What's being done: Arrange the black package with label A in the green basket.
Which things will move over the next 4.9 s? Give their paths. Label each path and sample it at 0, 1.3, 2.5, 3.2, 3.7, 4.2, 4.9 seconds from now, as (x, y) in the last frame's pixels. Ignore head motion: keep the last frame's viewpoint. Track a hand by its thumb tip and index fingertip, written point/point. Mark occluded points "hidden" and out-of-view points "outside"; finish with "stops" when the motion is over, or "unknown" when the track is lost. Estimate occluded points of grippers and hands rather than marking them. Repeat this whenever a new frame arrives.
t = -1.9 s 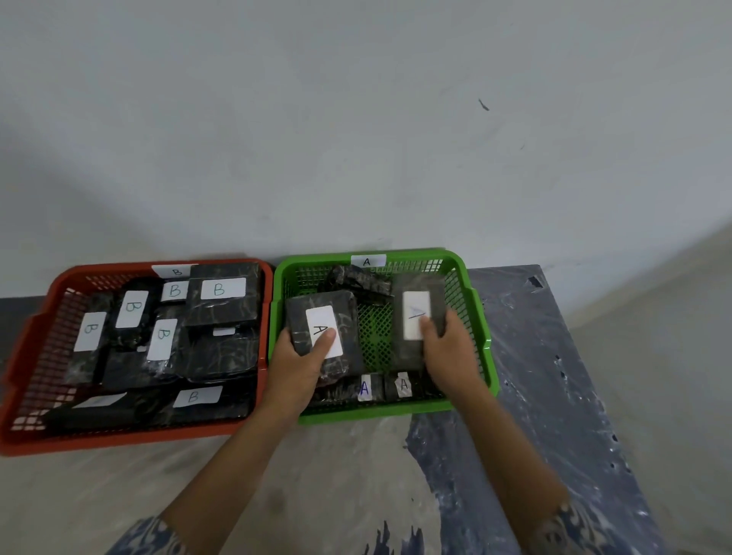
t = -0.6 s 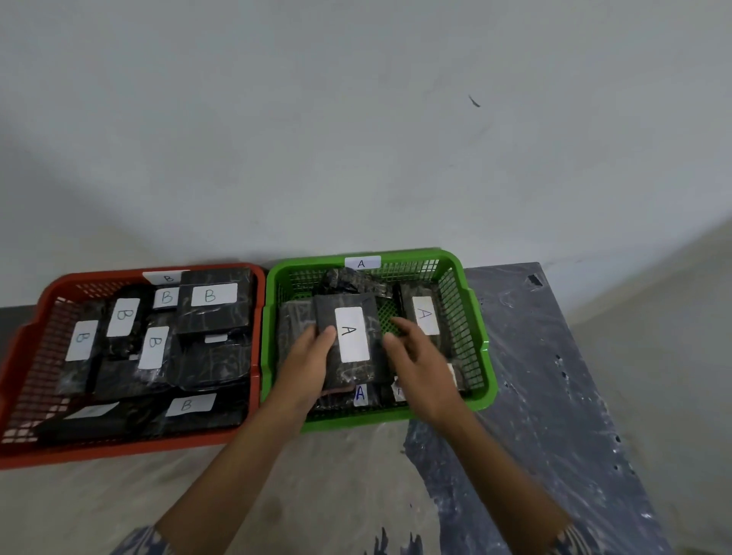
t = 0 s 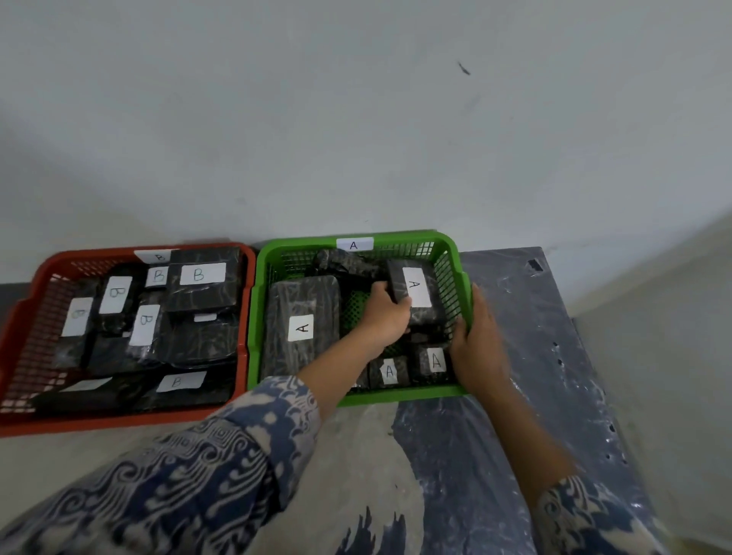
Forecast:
large black package labeled A: (302, 326) (302, 326) (302, 326) (302, 326) (301, 310) (303, 324) (304, 322)
small black package labeled A: (432, 362) (423, 326) (436, 363) stops
left hand: (406, 296)/(397, 286) (424, 332)/(415, 339) (435, 367)/(434, 332) (381, 372)/(380, 363) (343, 331)/(347, 310) (327, 384)/(306, 305) (319, 380)/(311, 326)
right hand: (459, 320)/(476, 284) (481, 305)/(482, 290) (485, 301)/(466, 300) (480, 303)/(463, 302) (443, 309)/(462, 290) (338, 384)/(342, 364) (376, 294)/(377, 284)

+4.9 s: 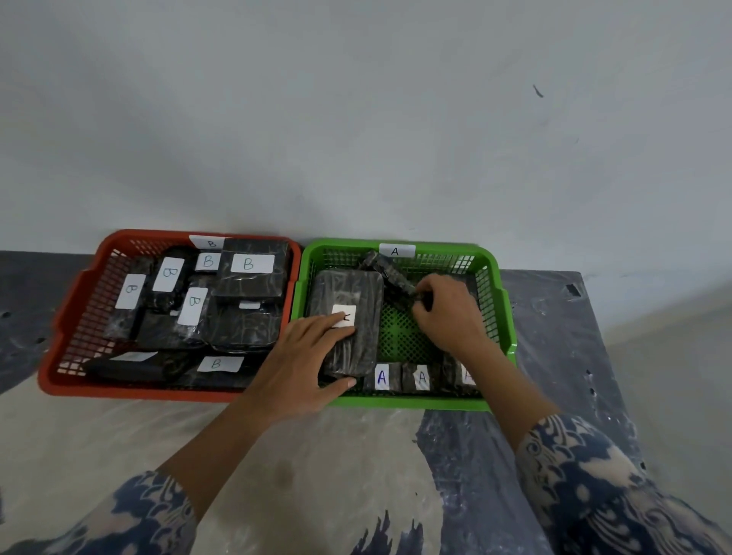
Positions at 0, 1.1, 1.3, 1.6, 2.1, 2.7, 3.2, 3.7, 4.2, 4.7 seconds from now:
large black package labeled A: (345, 320) (340, 318) (340, 318) (340, 318) (340, 318) (343, 319) (359, 309) (487, 272) (472, 303) (471, 302)
narrow black package labeled A: (392, 276) (383, 340) (370, 354) (367, 409) (428, 299) (413, 313) stops
black package labeled B: hidden hidden hidden hidden hidden hidden hidden (361, 292) (366, 291) (372, 303)
left hand: (355, 379)/(350, 326) (369, 323)/(392, 330) (372, 332)/(388, 342) (388, 380)/(390, 399) (368, 372)/(350, 312) (360, 382)/(346, 313) (346, 355)/(319, 306) (354, 347)/(343, 316) (383, 312)/(366, 282) (388, 327)/(366, 301)
right hand: (415, 302)/(417, 292) (376, 384)/(396, 351) (378, 389)/(391, 358) (403, 419)/(396, 346) (410, 314)/(441, 322) (400, 327)/(411, 294) (394, 315)/(396, 327) (523, 292)/(516, 301) (503, 328)/(493, 334) (504, 326)/(492, 333)

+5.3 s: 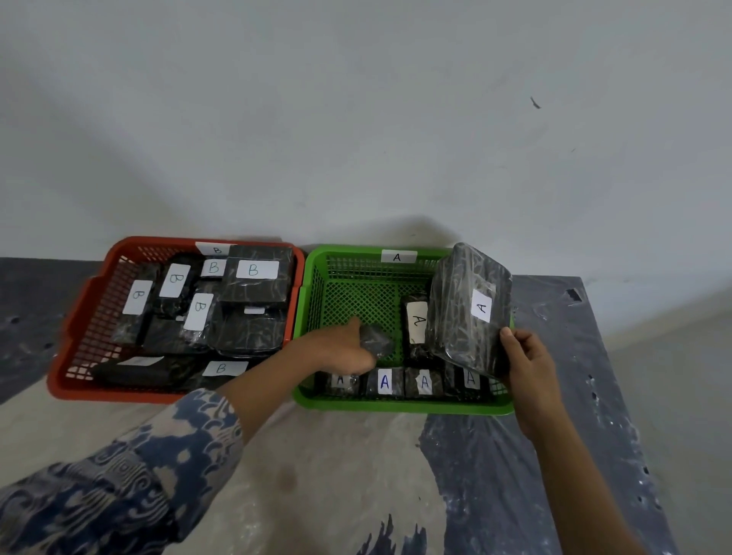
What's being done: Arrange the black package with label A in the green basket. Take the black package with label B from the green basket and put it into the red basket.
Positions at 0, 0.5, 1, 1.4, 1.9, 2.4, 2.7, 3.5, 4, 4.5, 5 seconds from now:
large black package labeled A: (472, 309) (388, 302) (365, 310) (373, 311) stops
black package labeled B: (374, 340) (358, 375) (342, 381) (342, 381) (334, 376) (372, 337) (382, 345) (307, 358) (152, 391) (108, 374) (246, 326)
left hand: (363, 372)/(363, 337) (376, 394)/(357, 359) (356, 335)/(319, 303) (352, 330)/(346, 308) (307, 316)/(318, 304) (322, 327)/(331, 315) (363, 339)/(356, 327) (278, 345)/(291, 347) (122, 368)/(146, 372) (95, 366)/(104, 357) (216, 341)/(220, 314)
right hand: (503, 331)/(494, 340) (420, 301)/(421, 314) (392, 314)/(404, 319) (398, 321)/(411, 309) (327, 393)/(335, 355) (399, 338)/(381, 344) (408, 345)/(383, 352) (317, 368)/(322, 342) (160, 404)/(173, 383) (104, 386)/(131, 369) (253, 337)/(281, 330)

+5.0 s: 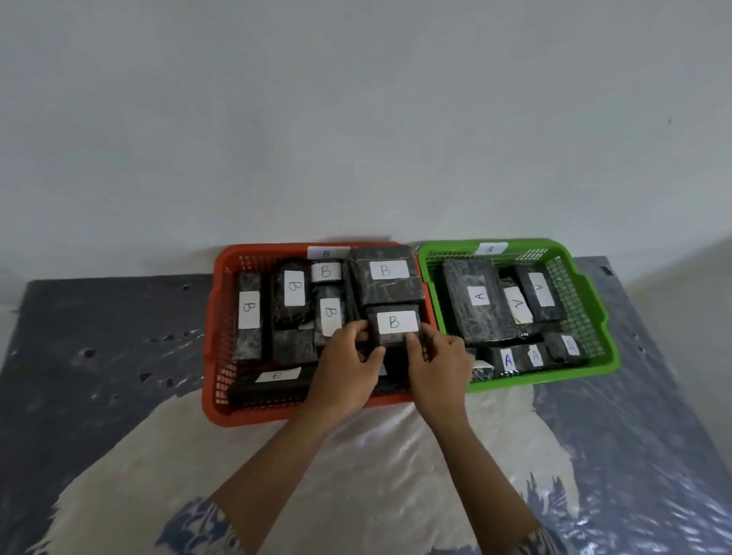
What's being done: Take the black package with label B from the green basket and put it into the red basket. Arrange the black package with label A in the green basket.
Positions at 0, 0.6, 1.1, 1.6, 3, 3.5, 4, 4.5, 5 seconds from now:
slim package with white A face: (482, 370) (482, 370) (482, 370) (472, 368) (430, 360) (439, 360) (511, 383) (499, 370) (467, 365)
small black package labeled A: (464, 354) (464, 354) (464, 354) (464, 354) (466, 365) (453, 367) (503, 361) hidden hidden
left hand: (382, 342)/(365, 316) (391, 339)/(366, 309) (391, 344)/(362, 308) (471, 395)/(476, 375) (416, 362)/(419, 355) (425, 360)/(428, 352) (489, 375)/(495, 364) (478, 359)/(484, 353) (456, 356)/(462, 346)
right hand: (412, 334)/(424, 324) (411, 337)/(425, 315) (440, 340)/(441, 322) (493, 357)/(481, 354) (473, 358)/(453, 346) (459, 366)/(437, 355) (532, 399)/(521, 362) (521, 384)/(509, 355) (482, 371)/(471, 345)

